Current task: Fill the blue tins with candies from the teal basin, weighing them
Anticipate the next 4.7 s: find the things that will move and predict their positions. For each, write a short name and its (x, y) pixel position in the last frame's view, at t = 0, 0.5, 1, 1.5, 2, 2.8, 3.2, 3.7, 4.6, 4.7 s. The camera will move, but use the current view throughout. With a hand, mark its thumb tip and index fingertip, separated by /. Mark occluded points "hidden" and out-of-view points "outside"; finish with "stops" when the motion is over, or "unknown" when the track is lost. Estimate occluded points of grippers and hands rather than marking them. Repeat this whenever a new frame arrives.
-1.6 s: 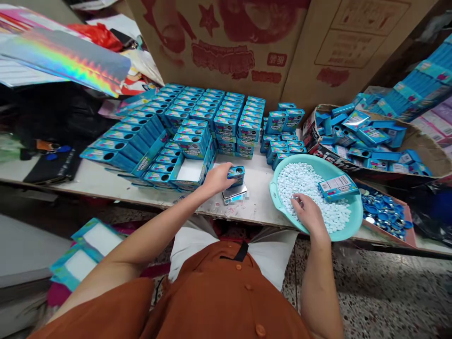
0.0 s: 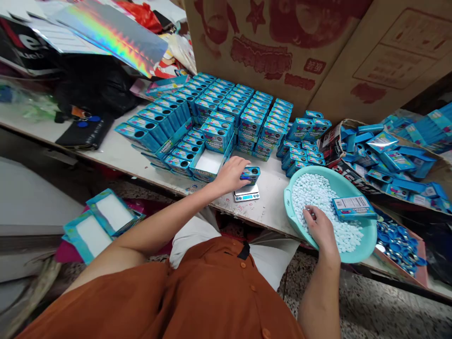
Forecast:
blue candy tin: (249, 175) (252, 175) (312, 173) (278, 168) (248, 174) (247, 176) (247, 176) (247, 176) (243, 169) (219, 148)
left hand: (249, 181)/(251, 166) (250, 179)/(252, 170) (304, 173)/(317, 171) (281, 174)/(282, 162) (250, 179)/(251, 168) (217, 198)/(219, 192) (219, 196)/(221, 195) (220, 198)/(222, 197) (240, 173)/(244, 160) (216, 154)/(222, 138)
right hand: (305, 211)/(304, 209) (304, 211)/(304, 210) (307, 210)/(303, 208) (307, 211)/(304, 208) (306, 211)/(304, 209) (309, 209)/(310, 211) (286, 183)/(287, 183) (256, 169)/(257, 170) (316, 213)/(317, 214) (309, 207)/(310, 205)

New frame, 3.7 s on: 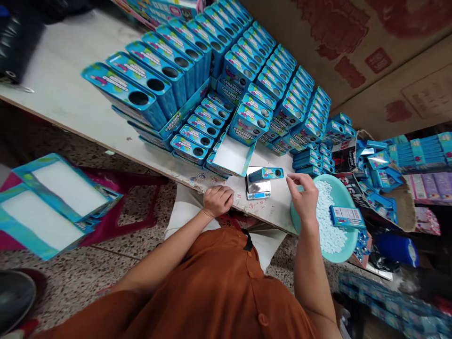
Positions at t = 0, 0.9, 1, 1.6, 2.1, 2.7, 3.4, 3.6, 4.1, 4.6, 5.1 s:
blue candy tin: (266, 175) (277, 176) (268, 154) (253, 131) (252, 127) (250, 134) stops
bunch of blue tins: (340, 129) (340, 129) (340, 129) (340, 129) (340, 129) (340, 129) (340, 133) (339, 135) (364, 147) (315, 174) (299, 173)
left hand: (232, 194)/(233, 192) (281, 185)/(289, 172) (275, 169)/(291, 152) (255, 145)/(272, 130) (254, 145)/(273, 133) (315, 175)/(333, 161) (346, 143)/(349, 118) (345, 143)/(346, 123) (360, 159)/(378, 134) (316, 186)/(325, 163) (296, 180)/(306, 163)
right hand: (291, 179)/(288, 178) (325, 224)/(321, 220) (326, 221)/(322, 216) (238, 185)/(239, 177) (237, 183)/(239, 179) (310, 217)/(307, 209) (331, 232)/(325, 229) (333, 232)/(325, 229) (329, 231)/(323, 228) (328, 233)/(321, 231) (327, 233)/(319, 231)

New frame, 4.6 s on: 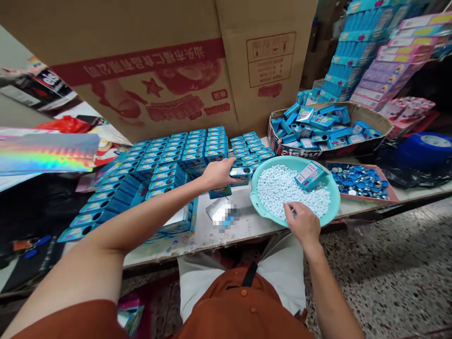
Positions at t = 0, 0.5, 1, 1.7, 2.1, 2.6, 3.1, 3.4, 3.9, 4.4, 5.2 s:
blue candy tin: hidden hidden (228, 177) (213, 197) (210, 228) (192, 236) (213, 205) (220, 202) (217, 206) stops
left hand: (242, 181)/(236, 162) (243, 186)/(241, 168) (226, 189)/(230, 171) (214, 204)/(217, 189) (211, 233)/(213, 217) (193, 237)/(189, 223) (211, 210)/(210, 196) (223, 208)/(218, 191) (206, 241)/(204, 235) (206, 241)/(207, 242) (203, 230)/(205, 228)
right hand: (286, 205)/(286, 208) (286, 206)/(286, 208) (286, 206)/(288, 208) (286, 205)/(288, 208) (278, 214)/(278, 211) (237, 223)/(234, 217) (238, 223)/(235, 218) (239, 222)/(236, 217) (239, 223)/(236, 220) (239, 224)/(237, 220) (265, 194)/(271, 190)

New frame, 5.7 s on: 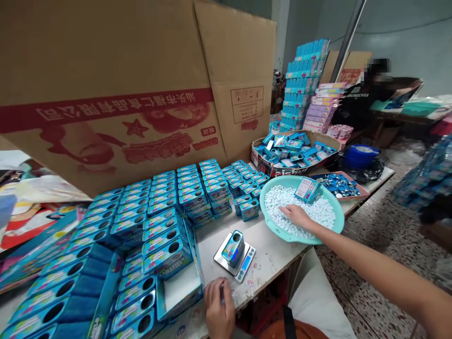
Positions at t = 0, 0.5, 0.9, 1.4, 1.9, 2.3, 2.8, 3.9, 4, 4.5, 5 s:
blue candy tin: (234, 248) (234, 248) (234, 248) (234, 248) (234, 248) (234, 248) (234, 248) (234, 248) (234, 248) (238, 242) (170, 274)
handful of white candies: hidden (292, 201) (247, 209) (239, 219) (236, 224) (237, 225) (236, 224) hidden hidden hidden hidden
right hand: (280, 208)/(287, 215) (286, 193)/(290, 195) (242, 199)/(244, 202) (234, 204)/(235, 213) (231, 202)/(235, 217) (231, 205)/(234, 216) (230, 202)/(234, 216) (293, 204)/(299, 211) (295, 208)/(300, 215) stops

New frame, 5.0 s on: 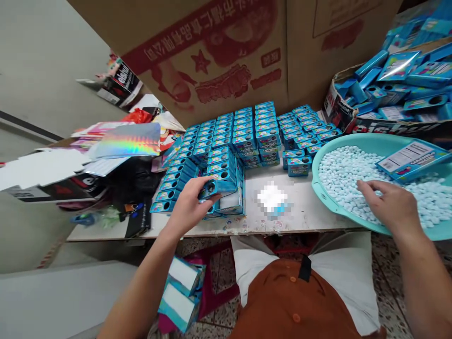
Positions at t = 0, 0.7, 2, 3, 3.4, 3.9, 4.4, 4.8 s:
blue candy tin: (218, 188) (268, 193) (271, 189) stops
handful of white candies: hidden hidden (306, 170) (277, 170) (272, 170) (273, 169) (278, 167) hidden
left hand: (219, 195)/(216, 180) (276, 201)/(272, 186) (259, 218)/(259, 213) (261, 220)/(262, 217) stops
right hand: (360, 184)/(361, 192) (339, 196)/(346, 197) (298, 149)/(303, 159) (271, 149)/(275, 161) (268, 151)/(271, 163) (269, 150)/(272, 163) (273, 147)/(276, 160) (288, 176)/(289, 181)

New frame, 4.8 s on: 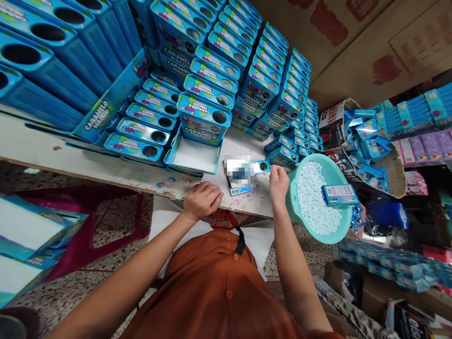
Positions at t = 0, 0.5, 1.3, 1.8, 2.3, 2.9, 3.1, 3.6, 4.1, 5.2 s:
blue candy tin: (252, 169) (252, 169) (252, 169) (252, 169) (250, 170) (324, 182) (323, 187) (314, 165) (253, 171) (251, 170)
left hand: (220, 194)/(221, 193) (220, 194)/(220, 193) (221, 194)/(220, 194) (223, 194)/(225, 193) (250, 181)/(244, 164) (317, 182)/(332, 177) (314, 185)/(331, 184) (317, 178)/(310, 160) (258, 177)/(248, 164) (254, 181)/(245, 156)
right hand: (275, 166)/(270, 170) (267, 173)/(266, 175) (325, 187)/(323, 188) (320, 191)/(318, 192) (319, 192)/(316, 192) (318, 194)/(311, 191) (318, 196)/(313, 188) (319, 198)/(313, 190) (318, 197)/(310, 190) (316, 195)/(309, 191)

